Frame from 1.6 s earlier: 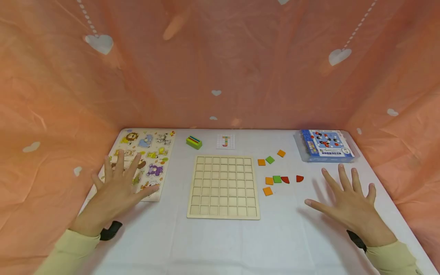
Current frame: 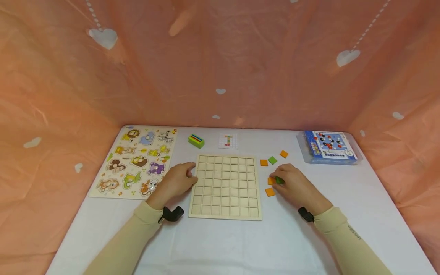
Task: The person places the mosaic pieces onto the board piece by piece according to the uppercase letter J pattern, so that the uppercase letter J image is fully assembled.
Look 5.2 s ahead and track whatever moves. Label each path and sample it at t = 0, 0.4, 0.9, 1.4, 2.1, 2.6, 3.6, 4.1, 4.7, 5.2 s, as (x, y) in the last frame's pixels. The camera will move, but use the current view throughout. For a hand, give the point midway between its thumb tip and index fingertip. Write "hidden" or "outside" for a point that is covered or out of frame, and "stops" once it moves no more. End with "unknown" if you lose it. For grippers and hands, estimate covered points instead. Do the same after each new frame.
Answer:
orange square tile: (271, 181) (269, 180) (248, 171) (221, 164) stops
right hand: (270, 182) (268, 181) (247, 172) (219, 166) (216, 167) (215, 167) (273, 152) (281, 154) stops

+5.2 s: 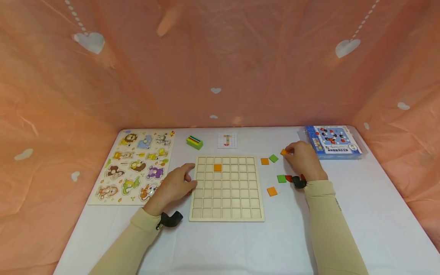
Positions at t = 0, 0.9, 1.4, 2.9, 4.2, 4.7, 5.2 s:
orange square tile: (284, 152) (240, 165) (233, 166) stops
right hand: (282, 154) (238, 166) (232, 168) (246, 160) (272, 159) stops

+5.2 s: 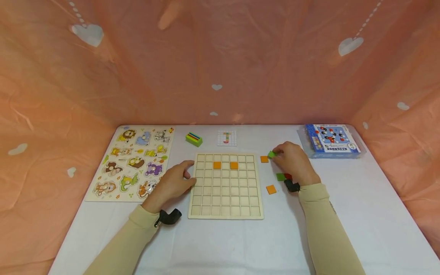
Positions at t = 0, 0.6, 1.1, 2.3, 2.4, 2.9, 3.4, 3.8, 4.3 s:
green square tile: (271, 154) (243, 159) (226, 164) stops
right hand: (270, 156) (242, 159) (224, 165) (223, 166) (223, 166) (223, 166) (241, 159) (262, 157) (262, 159)

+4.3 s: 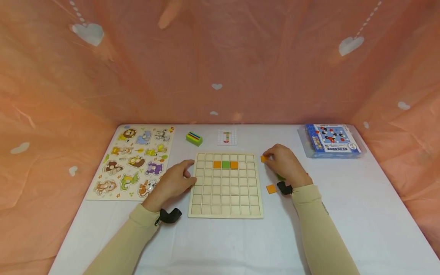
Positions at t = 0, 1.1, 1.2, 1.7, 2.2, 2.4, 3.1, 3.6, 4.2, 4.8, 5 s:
orange square tile: (264, 159) (230, 169) (228, 170) stops
right hand: (262, 158) (228, 170) (225, 172) (223, 173) (223, 173) (223, 173) (223, 173) (236, 170) (276, 177) (280, 178) (280, 178)

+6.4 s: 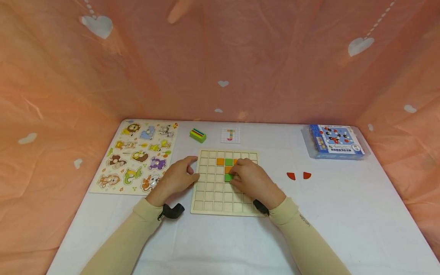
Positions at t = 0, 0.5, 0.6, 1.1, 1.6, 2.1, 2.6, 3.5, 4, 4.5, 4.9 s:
orange square tile: hidden hidden hidden hidden (273, 186) (274, 187) (274, 187) (242, 180) (226, 187) stops
right hand: (228, 179) (228, 179) (229, 179) (235, 177) (268, 187) (271, 188) (272, 189) (239, 183) (224, 189) stops

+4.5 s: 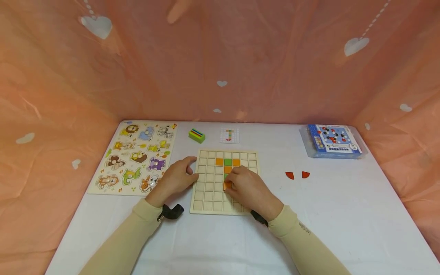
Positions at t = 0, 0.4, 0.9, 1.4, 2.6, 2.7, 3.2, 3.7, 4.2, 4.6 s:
red quarter-circle tile: (305, 175) (305, 175) (305, 175) (305, 175) (305, 174) (304, 174) (287, 174) (248, 184) (230, 193) (227, 195)
right hand: (224, 188) (225, 188) (226, 188) (250, 177) (303, 177) (302, 178) (283, 177) (245, 187) (227, 195) (225, 197)

